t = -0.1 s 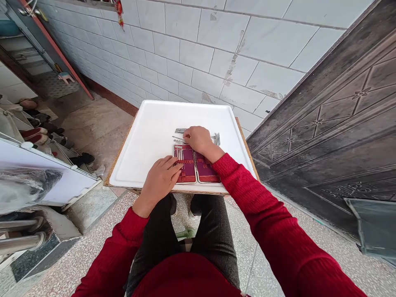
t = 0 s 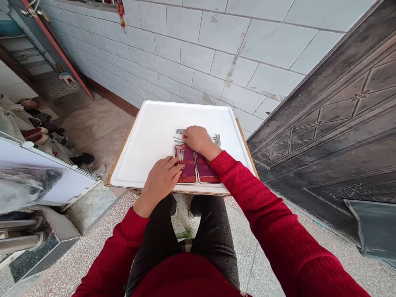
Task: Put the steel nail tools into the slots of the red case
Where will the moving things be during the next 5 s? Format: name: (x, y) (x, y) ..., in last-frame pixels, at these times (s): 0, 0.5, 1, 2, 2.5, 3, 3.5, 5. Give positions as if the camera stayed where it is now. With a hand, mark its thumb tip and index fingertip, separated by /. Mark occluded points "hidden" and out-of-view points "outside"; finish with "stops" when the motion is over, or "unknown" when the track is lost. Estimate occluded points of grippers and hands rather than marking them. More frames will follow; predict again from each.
thin steel nail pick: (179, 144) (180, 143) (184, 152) (184, 153) stops
right hand: (188, 138)/(185, 142) (185, 137)/(183, 137) (185, 148)/(180, 141) (186, 149)/(184, 151) (186, 148)/(185, 152) (193, 143)/(190, 146) (192, 141)/(189, 144) (187, 140)/(186, 143)

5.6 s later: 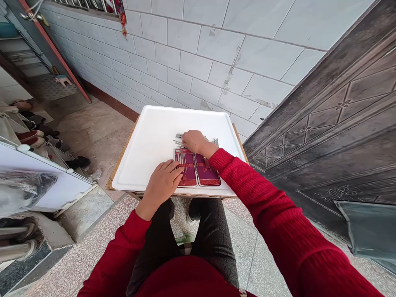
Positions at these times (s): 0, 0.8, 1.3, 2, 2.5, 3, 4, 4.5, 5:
slim steel cuticle tool: (181, 144) (188, 153) (187, 155) (186, 157) stops
long steel cuticle pusher: (179, 141) (179, 141) (179, 141) (179, 141) (179, 141) (179, 142) (188, 155) stops
right hand: (186, 142)/(184, 144) (186, 151)/(184, 140) (185, 151)/(183, 147) (190, 150)/(183, 152) (188, 145)/(185, 147) (184, 143)/(183, 143) (186, 149)/(184, 144) (190, 147)/(185, 149) (191, 150)/(185, 152)

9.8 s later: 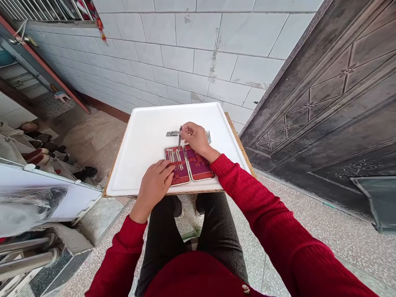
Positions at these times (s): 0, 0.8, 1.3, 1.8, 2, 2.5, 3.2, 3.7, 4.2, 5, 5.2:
flat steel nail file: (180, 138) (180, 138) (180, 138) (183, 143) (183, 145) (183, 147) (182, 149) (182, 149) (181, 150) stops
right hand: (178, 132)/(182, 133) (180, 132)/(181, 133) (180, 133)/(179, 133) (183, 133)/(183, 126) (183, 136)/(181, 132) (183, 141)/(179, 137) (183, 140)/(179, 140) (181, 141)/(179, 138) (181, 142)/(178, 140) (183, 144)/(179, 146) (183, 146)/(179, 148)

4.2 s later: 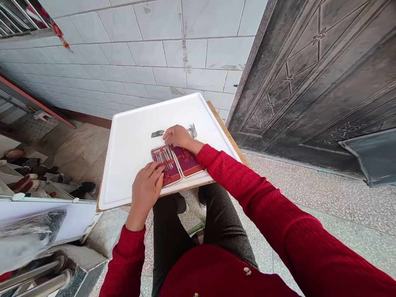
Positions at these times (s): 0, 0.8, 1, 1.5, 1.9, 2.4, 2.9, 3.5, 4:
right hand: (167, 142)/(164, 141) (168, 144)/(165, 146) (169, 146)/(165, 148) (170, 143)/(166, 146) (168, 144)/(164, 147) (170, 133)/(167, 136) (181, 120)/(178, 121) (160, 132)/(160, 135) (159, 135)/(158, 135)

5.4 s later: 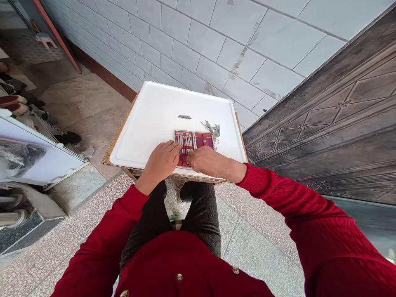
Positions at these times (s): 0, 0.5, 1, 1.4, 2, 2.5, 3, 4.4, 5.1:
small steel nail clipper: (185, 117) (185, 117) (185, 117) (185, 117) (185, 117) (183, 116) (191, 153) (185, 154) (184, 155)
right hand: (193, 162)/(193, 168) (189, 163)/(189, 165) (182, 164)/(182, 168) (182, 168)/(181, 170) (189, 113)/(187, 114) (186, 119)/(186, 117) (198, 154)/(197, 155) (191, 159)/(189, 161) (187, 157)/(188, 159)

